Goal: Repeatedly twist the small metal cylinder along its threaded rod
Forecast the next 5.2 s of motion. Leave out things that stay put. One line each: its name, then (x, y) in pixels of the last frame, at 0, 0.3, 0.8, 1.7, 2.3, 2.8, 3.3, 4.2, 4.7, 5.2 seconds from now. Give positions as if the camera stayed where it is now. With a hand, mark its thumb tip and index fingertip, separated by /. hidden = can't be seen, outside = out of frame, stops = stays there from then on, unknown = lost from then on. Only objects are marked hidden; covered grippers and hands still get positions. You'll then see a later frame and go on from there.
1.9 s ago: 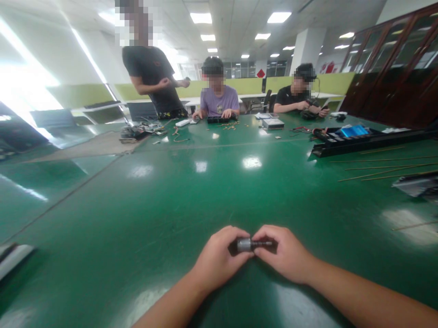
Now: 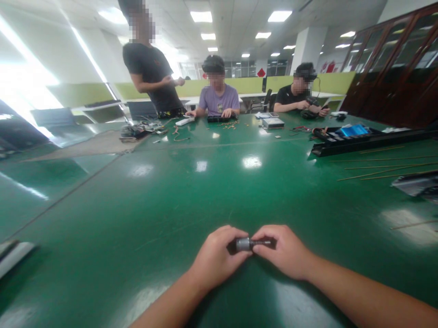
small silver metal cylinder: (243, 244) (243, 244) (243, 243) (242, 242) (242, 242) (240, 241) (239, 240) (238, 240) stops
left hand: (248, 252)/(249, 241) (248, 252)/(249, 240) (249, 251)/(249, 241) (248, 251)/(247, 239) (247, 249)/(247, 238) (246, 249)/(246, 237) (244, 248)/(245, 236) (243, 247)/(244, 235) (242, 246)/(243, 234) (241, 244)/(242, 233)

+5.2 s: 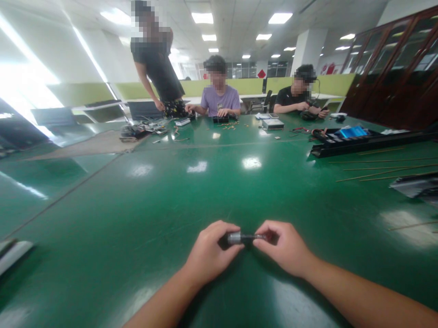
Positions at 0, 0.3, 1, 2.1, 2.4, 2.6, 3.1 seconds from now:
right hand: (256, 242)/(257, 244) (257, 241)/(257, 242) (257, 240)/(258, 241) (252, 239)/(255, 238) (250, 243)/(252, 242) (251, 244)/(252, 243) (249, 251)/(246, 255)

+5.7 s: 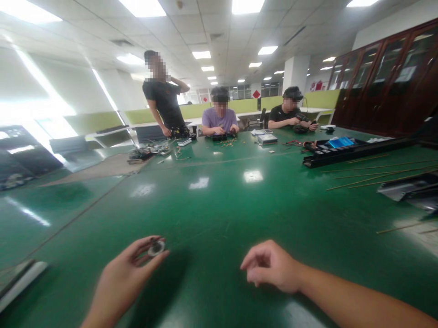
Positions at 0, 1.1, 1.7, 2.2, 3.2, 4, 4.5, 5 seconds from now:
small silver metal cylinder: (157, 247) (236, 252) (238, 253) (237, 253) (237, 253) (236, 252) (235, 251) (234, 249)
left hand: (167, 251)/(160, 241) (242, 260)/(242, 249) (243, 260)/(244, 250) (243, 259)/(243, 250) (242, 259)/(242, 248) (241, 258)/(241, 248) stops
right hand: (246, 281)/(242, 272) (255, 260)/(248, 251) (250, 259)/(246, 256) (249, 255)/(247, 255) (252, 256)/(247, 255) (250, 256)/(248, 254) stops

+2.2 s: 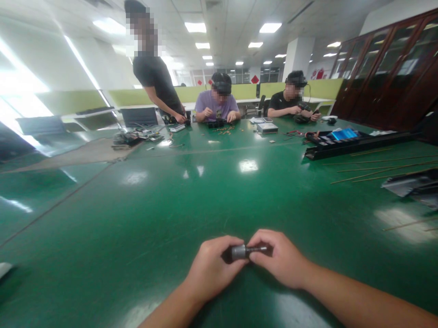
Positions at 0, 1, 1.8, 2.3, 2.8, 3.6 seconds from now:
left hand: (245, 258)/(245, 248) (243, 258)/(243, 246) (242, 257)/(242, 246) (241, 257)/(241, 245) stops

